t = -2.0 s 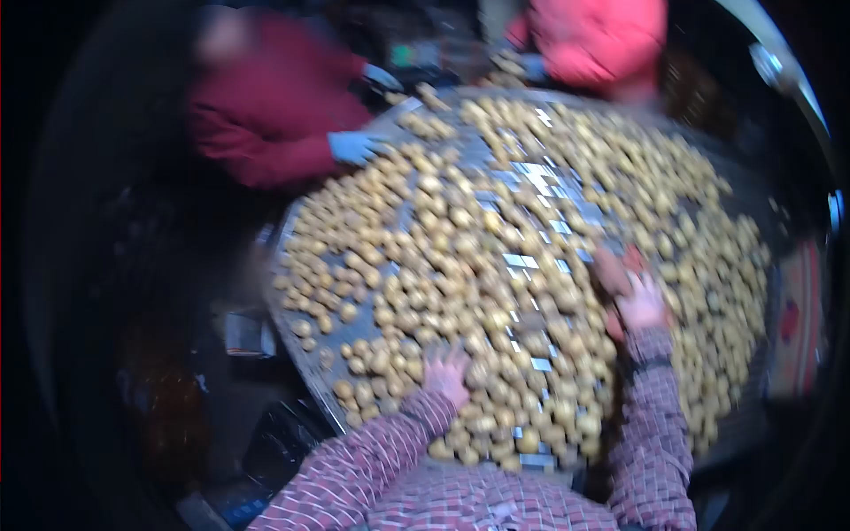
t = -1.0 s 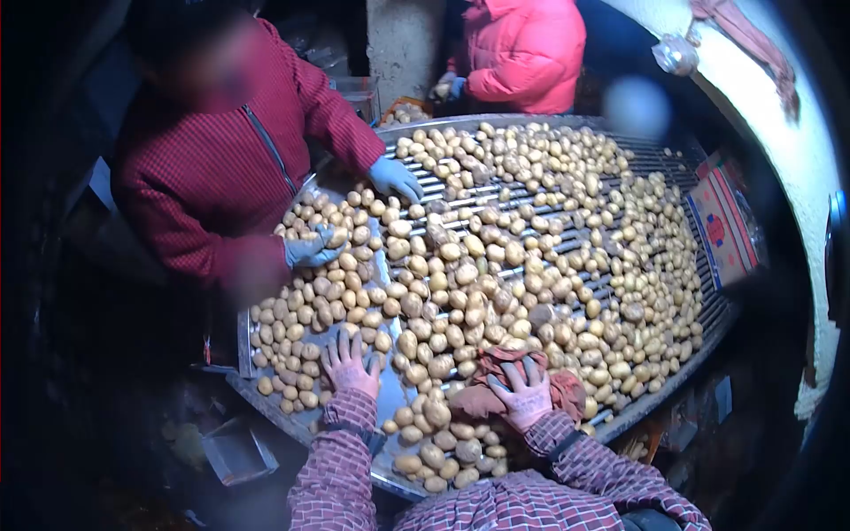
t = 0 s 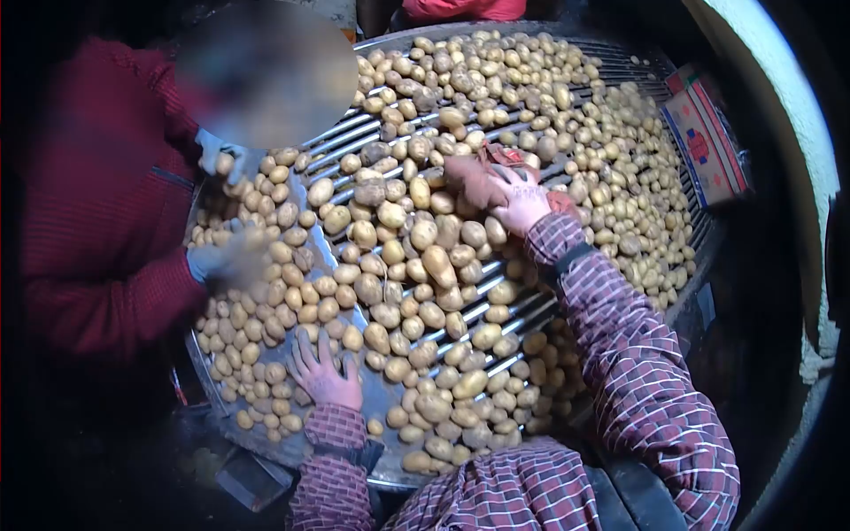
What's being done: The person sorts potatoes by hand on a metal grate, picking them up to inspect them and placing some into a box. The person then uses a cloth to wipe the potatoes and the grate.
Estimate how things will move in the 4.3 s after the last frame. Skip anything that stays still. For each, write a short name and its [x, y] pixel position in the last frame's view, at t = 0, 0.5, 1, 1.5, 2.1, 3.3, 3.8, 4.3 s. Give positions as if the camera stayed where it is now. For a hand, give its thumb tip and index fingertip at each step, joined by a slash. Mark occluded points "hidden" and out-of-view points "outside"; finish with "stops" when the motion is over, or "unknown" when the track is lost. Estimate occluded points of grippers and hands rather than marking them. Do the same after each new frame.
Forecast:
reddish-brown cloth: [502, 183] [417, 290] [454, 134] [518, 333] [520, 291] [597, 299] [645, 169] [583, 211]
pile of potatoes: [445, 239] [433, 241] [412, 255] [469, 288] [482, 257] [543, 258] [541, 225] [573, 210]
left hand: [351, 362]/[324, 334] [348, 361]/[322, 334] [344, 357]/[321, 329] [400, 392]/[378, 359] [447, 313]/[439, 280] [490, 360]/[470, 329] [459, 330]/[444, 318] [464, 325]/[448, 317]
right hand: [495, 210]/[489, 177] [407, 307]/[386, 289] [450, 150]/[447, 126] [524, 355]/[501, 340] [521, 296]/[504, 274] [589, 314]/[590, 280] [637, 176]/[643, 156] [573, 228]/[565, 202]

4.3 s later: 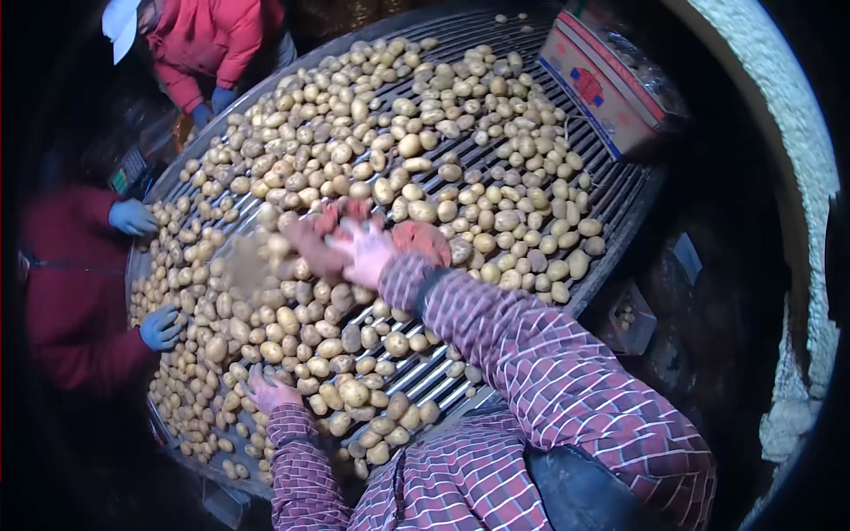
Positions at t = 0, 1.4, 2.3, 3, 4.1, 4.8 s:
reddish-brown cloth: [361, 242] [505, 174] [548, 239] [565, 106] [527, 70] [518, 90]
thin curved plant stem: hidden hidden [510, 166] [510, 166] hidden [261, 302]
pile of potatoes: [345, 246] [358, 245] [352, 254] [358, 198] [346, 210] [372, 228]
left hand: [267, 372]/[258, 366] [263, 376]/[256, 367] [260, 369]/[251, 363] [489, 195]/[470, 185] [324, 357]/[284, 350] [293, 348]/[274, 351]
right hand: [349, 265]/[333, 240] [495, 193]/[500, 174] [552, 233]/[554, 220] [560, 101]/[566, 96] [518, 69]/[520, 65] [520, 104]/[517, 95]

